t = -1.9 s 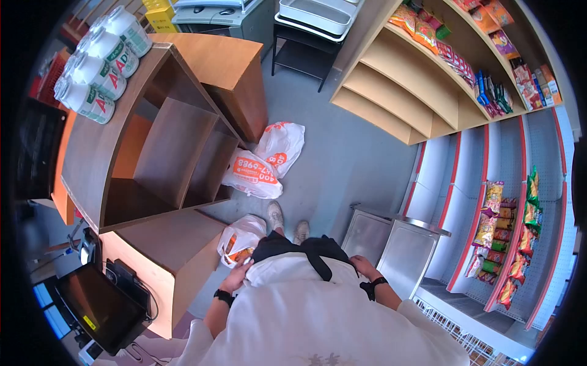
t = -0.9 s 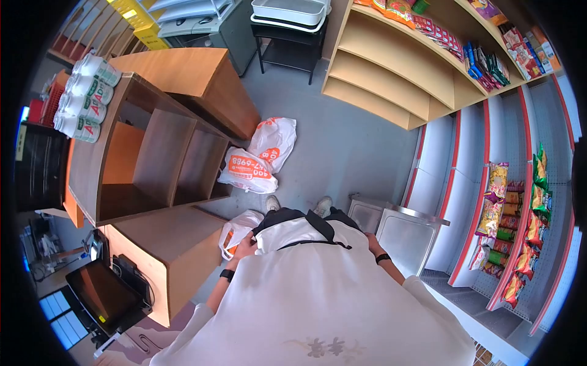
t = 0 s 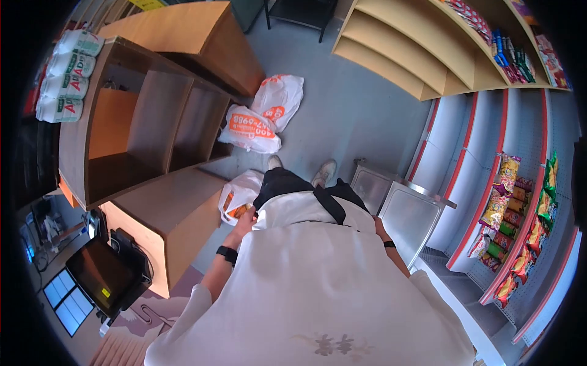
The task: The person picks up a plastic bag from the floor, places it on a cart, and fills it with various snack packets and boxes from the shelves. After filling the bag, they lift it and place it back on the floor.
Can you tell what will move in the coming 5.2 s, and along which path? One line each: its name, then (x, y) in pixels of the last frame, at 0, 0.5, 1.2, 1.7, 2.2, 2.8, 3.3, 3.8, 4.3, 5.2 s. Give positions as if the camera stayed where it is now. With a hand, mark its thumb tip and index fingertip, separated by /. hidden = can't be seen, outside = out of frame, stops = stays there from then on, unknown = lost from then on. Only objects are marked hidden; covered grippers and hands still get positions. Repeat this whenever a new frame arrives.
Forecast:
white plastic bag with orange print: (249, 129) (249, 129) (266, 128) (392, 137) (385, 227) (418, 245) (420, 238) (415, 240) (411, 242) (417, 254)
left hand: (261, 218)/(260, 208) (253, 169)/(257, 165) (257, 130)/(256, 127) (326, 204)/(363, 207) (370, 211)/(381, 168) (433, 230)/(433, 220) (444, 229)/(452, 241) (430, 224)/(439, 234) (426, 221)/(438, 227) (430, 234)/(438, 231)
right hand: (365, 220)/(364, 219) (356, 256)/(354, 259) (348, 228)/(344, 230) (413, 207)/(436, 206) (414, 273)/(417, 262) (401, 279)/(409, 295) (401, 267)/(400, 260) (398, 292)/(399, 292) (380, 267)/(396, 270) (380, 314)/(383, 319)

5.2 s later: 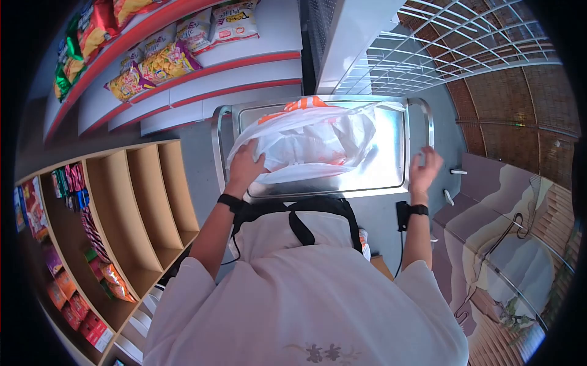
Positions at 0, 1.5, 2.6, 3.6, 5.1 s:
white plastic bag with orange print: (303, 143) (165, 154) (122, 181) (95, 202) (144, 157)
stainless steel cart: (323, 149) (188, 161) (177, 152) stops
bunch of red snack packets: (94, 236) (94, 236) (94, 236) (96, 237) (137, 160)
left hand: (262, 158)/(253, 138) (139, 191)/(127, 189) (132, 222)/(136, 216) (98, 246)/(91, 251) (129, 193)/(116, 192)
right hand: (416, 155)/(425, 148) (281, 176)/(286, 170) (147, 152)/(139, 140) (87, 231)/(89, 227) (142, 173)/(136, 164)

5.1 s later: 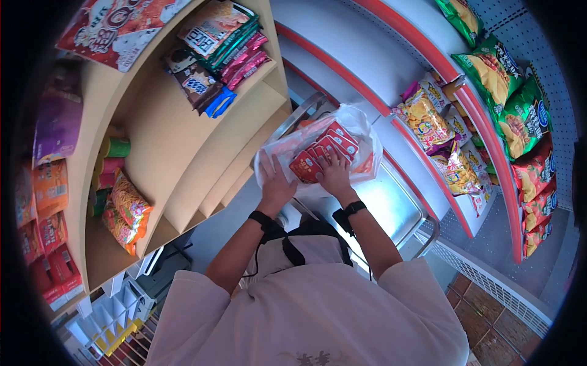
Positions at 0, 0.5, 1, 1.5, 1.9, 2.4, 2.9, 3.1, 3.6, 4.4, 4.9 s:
white plastic bag with orange print: (318, 149) (326, 154) (338, 150) (338, 150) (338, 150) (323, 158) (328, 157) (328, 161) (321, 164) (326, 158) (326, 158)
orange snack bag: (130, 203) (130, 203) (132, 213) (197, 212) (344, 151) (347, 158) stops
orange snack bag: (121, 227) (121, 227) (122, 225) (146, 237) (298, 190) (306, 172) (306, 169) (306, 169) (288, 165) (284, 166) (284, 166)
bunch of brown and blue wafer packets: (198, 84) (198, 84) (198, 84) (198, 84) (198, 84) (198, 84) (198, 84) (198, 84) (198, 84) (197, 101) (256, 187)
left hand: (294, 181)/(274, 155) (218, 233)/(216, 221) (130, 226)/(111, 229) (158, 253)/(135, 237) (292, 214)/(281, 172) (301, 200)/(289, 176) (266, 201)/(264, 200) (274, 200)/(271, 199) (260, 182)/(264, 165) (184, 95)/(194, 91) (237, 206)/(252, 161)
right hand: (323, 175)/(324, 158) (311, 208)/(310, 201) (144, 220)/(138, 199) (219, 235)/(217, 225) (341, 182)/(348, 174) (371, 145)/(382, 135) (404, 134)/(405, 132) (379, 148)/(385, 140) (295, 178)/(302, 157) (200, 101)/(216, 100) (234, 227)/(241, 202)

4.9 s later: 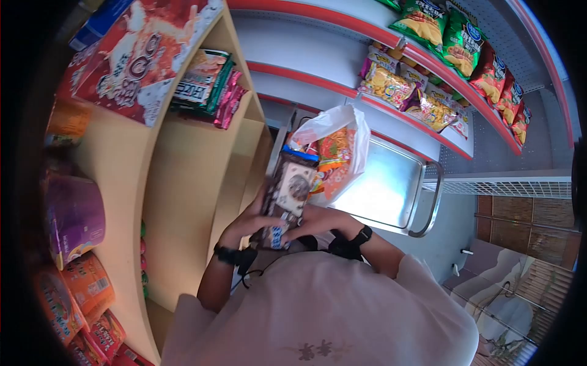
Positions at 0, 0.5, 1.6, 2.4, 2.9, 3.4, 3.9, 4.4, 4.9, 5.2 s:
bunch of brown and blue wafer packets: (289, 197) (323, 146) (323, 157) stops
stack of green and pink snack packets: (209, 87) (209, 87) (209, 87) (209, 87) (211, 86) (210, 88) (217, 94) (322, 178) (328, 160) (342, 149)
left hand: (282, 220)/(273, 179) (341, 154)/(305, 149) (276, 197)/(282, 182) (270, 202)/(267, 176) (179, 101)/(195, 109) (165, 103)/(190, 99) (171, 102)/(198, 97) (285, 173)/(296, 168) (320, 158)/(298, 151) (326, 153)/(287, 163)
right hand: (288, 239)/(280, 218) (352, 178)/(353, 173) (344, 131)/(354, 117) (370, 147)/(374, 129) (346, 189)/(349, 182) (299, 155)/(297, 146) (248, 73)/(232, 89) (350, 160)/(331, 158) (341, 149)/(325, 153) (365, 154)/(359, 155)

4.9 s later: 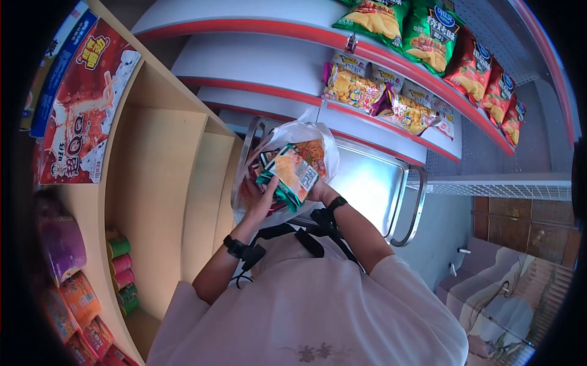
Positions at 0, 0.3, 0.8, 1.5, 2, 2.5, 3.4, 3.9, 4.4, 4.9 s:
white plastic bag with orange print: (286, 169) (286, 169) (293, 167) (283, 185) (272, 189) (307, 203) (309, 187) (298, 191) (290, 195) (308, 182)
stack of green and pink snack packets: (288, 178) (307, 162) (304, 188) stops
yellow and purple snack bag: (407, 112) (407, 112) (407, 112) (407, 112) (407, 112) (407, 112) (395, 111) (303, 206) (294, 158) (303, 166)
left hand: (273, 178)/(256, 170) (286, 169)/(251, 181) (252, 208)/(235, 207) (219, 199)/(223, 198) (238, 198)/(236, 189) (219, 212)/(214, 214) (224, 218)/(220, 192) (212, 213)/(224, 197) (234, 246)/(231, 199) (248, 236)/(250, 217)
right hand: (302, 164)/(287, 168) (332, 166)/(327, 167) (338, 155)/(345, 142) (375, 165)/(377, 171) (352, 186)/(354, 192) (393, 178)/(391, 191) (411, 128)/(415, 114) (326, 212)/(320, 186) (305, 169)/(300, 148) (362, 100)/(367, 74)

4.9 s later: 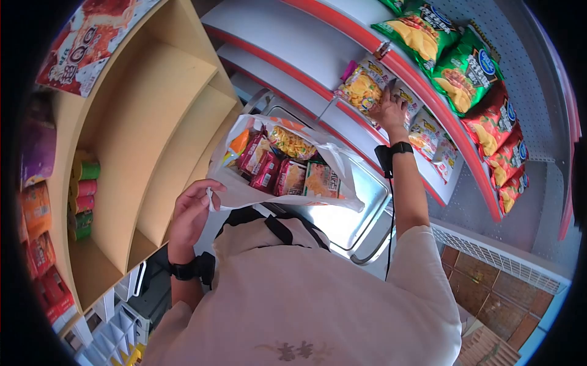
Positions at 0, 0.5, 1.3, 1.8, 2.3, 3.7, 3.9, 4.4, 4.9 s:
white plastic bag with orange print: (284, 165) (274, 173) (262, 180) (284, 177) (295, 174) (275, 175) (282, 177) (296, 177) (288, 174)
yellow and purple snack bag: (362, 91) (332, 153) (233, 185) (242, 186) stops
small white and orange snack bag: (425, 135) (425, 135) (425, 135) (425, 135) (423, 133) (295, 216) (310, 195) (326, 202) (324, 202)
small white and red snack bag: (446, 158) (446, 158) (446, 158) (446, 158) (446, 158) (446, 158) (446, 158) (439, 162) (381, 197)
left hand: (207, 199)/(217, 181) (222, 225)/(227, 169) (192, 198)/(204, 145) (224, 179)/(233, 154) (226, 191)/(222, 164) (274, 214)/(280, 193) (316, 209)/(325, 191) (324, 210)/(329, 190) (331, 180)/(338, 168)
right hand: (373, 110)/(388, 88) (354, 172)/(360, 148) (239, 193)/(231, 170) (317, 189)/(315, 173) (428, 132)/(423, 131) (356, 211)/(360, 212) (357, 212)/(358, 215) (448, 169)/(441, 169) (399, 209)/(392, 206)

